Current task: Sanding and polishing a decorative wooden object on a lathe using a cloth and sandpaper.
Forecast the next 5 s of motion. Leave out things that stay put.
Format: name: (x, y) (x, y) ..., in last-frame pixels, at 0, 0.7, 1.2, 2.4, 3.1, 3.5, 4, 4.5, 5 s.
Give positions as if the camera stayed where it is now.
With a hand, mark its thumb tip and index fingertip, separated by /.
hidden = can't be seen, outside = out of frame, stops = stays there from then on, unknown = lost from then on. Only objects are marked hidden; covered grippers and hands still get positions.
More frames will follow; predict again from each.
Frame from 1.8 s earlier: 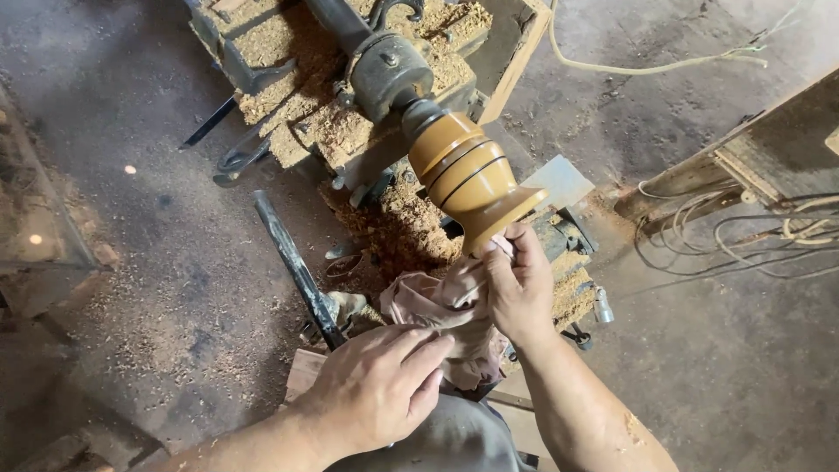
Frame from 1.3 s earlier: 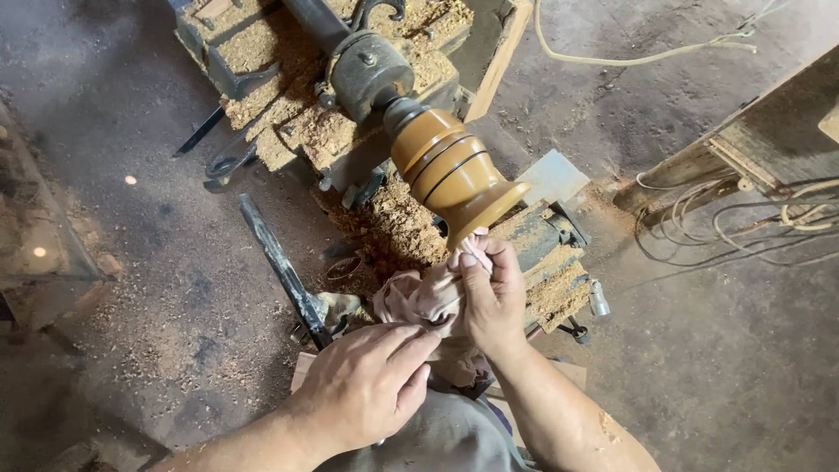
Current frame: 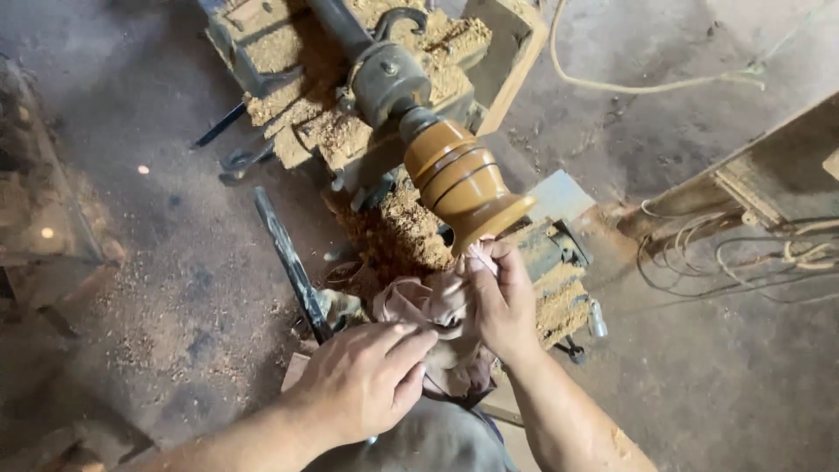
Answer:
pink polishing cloth: (435, 321) (434, 347) (447, 355) (445, 350) (448, 351) stops
turned wooden goblet with dark rings: (463, 184) (476, 191) (478, 193) (450, 160) (477, 189) stops
left hand: (429, 357)/(440, 337) (447, 221)/(463, 177) (502, 189)/(508, 162) (552, 224)/(554, 192) (498, 265)/(516, 179) (485, 263)/(504, 178) (472, 260)/(481, 168) (473, 240)/(481, 151) (484, 242)/(507, 165)
right hand: (483, 256)/(476, 256) (485, 327)/(477, 327) (505, 344)/(499, 340) (503, 354)/(499, 347) (509, 358)/(505, 350) (508, 356)/(504, 348) (511, 360)/(509, 350) (505, 358)/(502, 347) (510, 364)/(508, 357)

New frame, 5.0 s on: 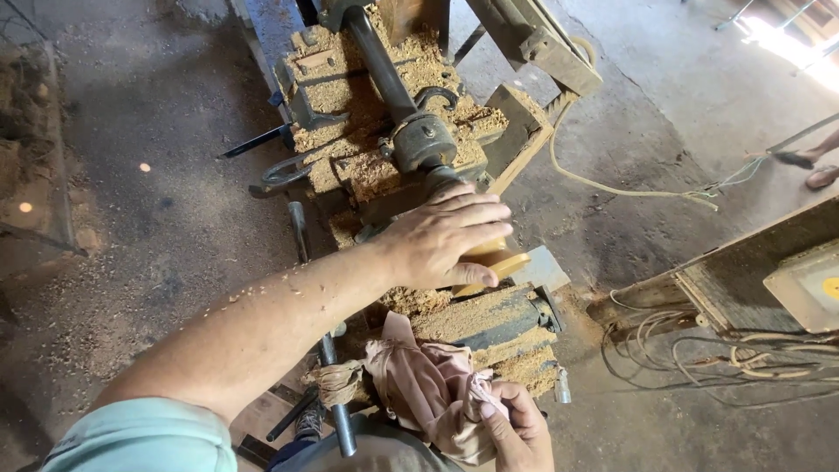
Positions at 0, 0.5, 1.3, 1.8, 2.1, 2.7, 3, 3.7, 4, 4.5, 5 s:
pink polishing cloth: (430, 391) (436, 392) (438, 405) (455, 410) (457, 409) (463, 402) (452, 387) (422, 375) (420, 377) stops
left hand: (486, 283)/(509, 227) (503, 294)/(521, 245) (483, 279)/(527, 255) (487, 285)/(528, 256) (483, 274)/(523, 251) (485, 294)/(513, 258) (458, 302)/(470, 281) (438, 335)/(433, 321) (436, 335)/(426, 329) (427, 336)/(415, 332) (432, 318)/(427, 321)
right hand: (484, 406)/(482, 399) (494, 409)/(494, 401) (494, 427)/(494, 416) (530, 411)/(532, 399) (528, 412)/(529, 399) (532, 392)/(532, 378) (498, 343)/(497, 332) (460, 311)/(458, 310) (454, 317)/(452, 316) (442, 312)/(440, 312) (450, 312)/(452, 309)

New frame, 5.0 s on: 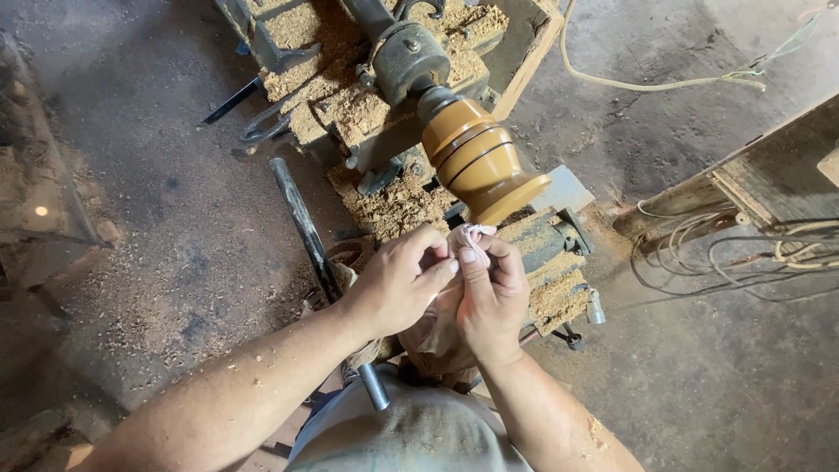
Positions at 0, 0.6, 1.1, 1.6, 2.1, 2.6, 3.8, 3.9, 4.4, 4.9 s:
pink polishing cloth: (439, 325) (462, 340) (467, 337) (467, 334) (468, 334) (465, 307) (209, 344) (249, 353) (305, 337) (371, 335)
left hand: (450, 259)/(445, 263) (478, 313)/(467, 288) (464, 326)/(455, 322) (458, 319)/(448, 304) (491, 315)/(470, 281) (459, 279)/(458, 258) (100, 427)/(133, 382) (118, 404)/(164, 369) (173, 336)/(193, 312) (430, 159)/(500, 160)
right hand: (469, 250)/(471, 247) (504, 293)/(501, 287) (543, 205)/(568, 170) (547, 186)/(556, 178) (532, 255)/(525, 254) (513, 252)/(517, 262) outside (4, 467)/(12, 428) (300, 368)/(339, 319) (323, 361)/(367, 328)

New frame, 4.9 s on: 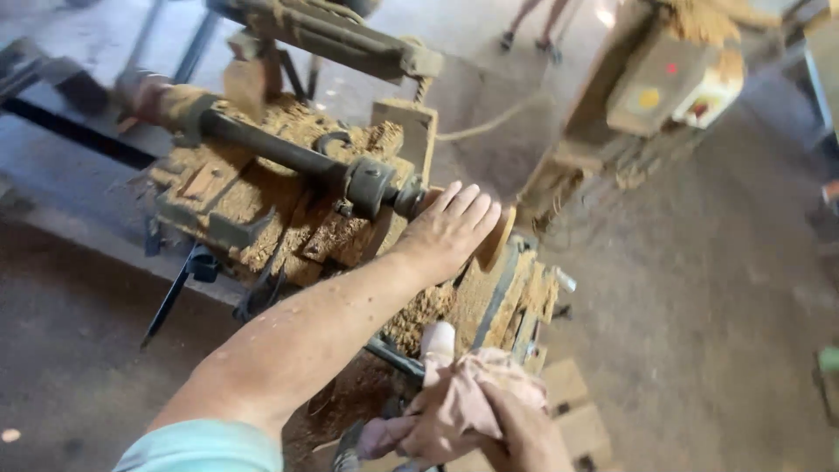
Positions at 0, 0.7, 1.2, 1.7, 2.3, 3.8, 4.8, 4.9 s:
left hand: (449, 233)/(496, 208) (457, 258)/(451, 236) (472, 279)/(481, 217) (500, 283)/(487, 219) (522, 268)/(495, 221) (471, 273)/(486, 220) (476, 268)/(482, 222) (474, 262)/(485, 221)
right hand: (464, 435)/(476, 385) (497, 408)/(495, 361) (482, 299)/(496, 256) (483, 311)/(499, 264) (502, 308)/(498, 267) (536, 193)/(523, 189) (560, 196)/(550, 164) (565, 200)/(554, 165)

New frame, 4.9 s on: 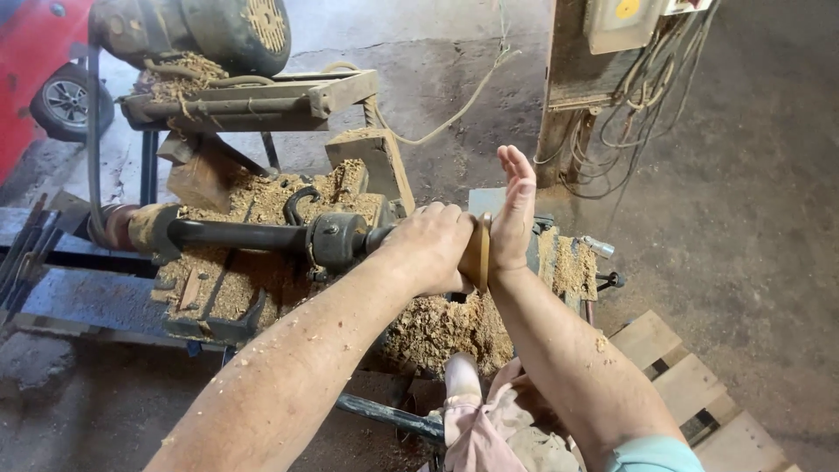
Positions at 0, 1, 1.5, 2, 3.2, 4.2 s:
turned wooden goblet with dark rings: (461, 249) (463, 248) (457, 245) (445, 255) (387, 264) (373, 266)
left hand: (463, 283)/(460, 235) (484, 307)/(466, 230) (487, 288)/(466, 231) (466, 237)/(460, 235) (403, 341)/(417, 336) (377, 364)/(388, 348)
right hand: (532, 187)/(512, 149) (524, 205)/(525, 156) (522, 207)/(519, 163) (507, 215)/(491, 182) (407, 303)/(396, 223) (352, 304)/(370, 231)

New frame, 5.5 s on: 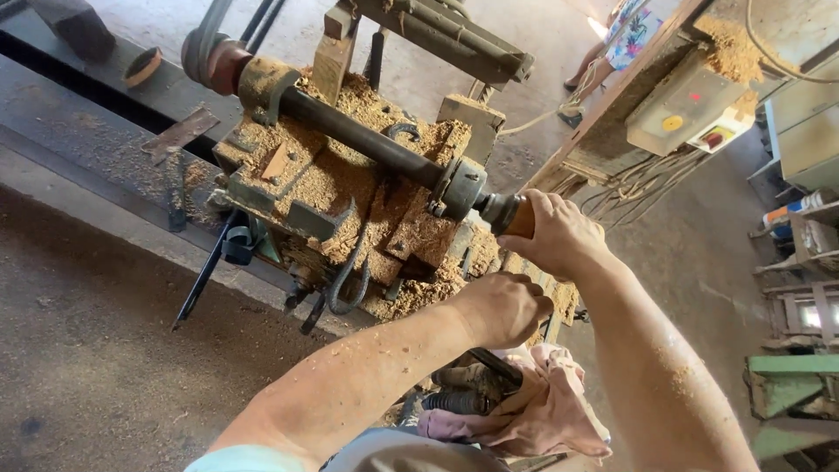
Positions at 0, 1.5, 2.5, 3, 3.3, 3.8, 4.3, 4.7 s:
pink polishing cloth: (537, 406) (537, 406) (552, 384) (555, 386) (550, 384) (546, 390) (542, 391) (531, 394)
turned wooden goblet with dark rings: (531, 223) (553, 235) (567, 240) (582, 246) stops
left hand: (535, 323)/(513, 334) (526, 251)/(548, 215) (555, 259)/(576, 231) (577, 267)/(575, 246) (590, 256)/(573, 249) (597, 283)/(569, 252) (588, 281)/(564, 245) (576, 265)/(565, 257)
right hand: (503, 243)/(529, 197) (543, 266)/(571, 210) (534, 420)/(560, 370) (534, 417)/(556, 371) (528, 416)/(552, 371) (529, 414)/(546, 373) (531, 416)/(544, 370) (487, 426)/(525, 362)

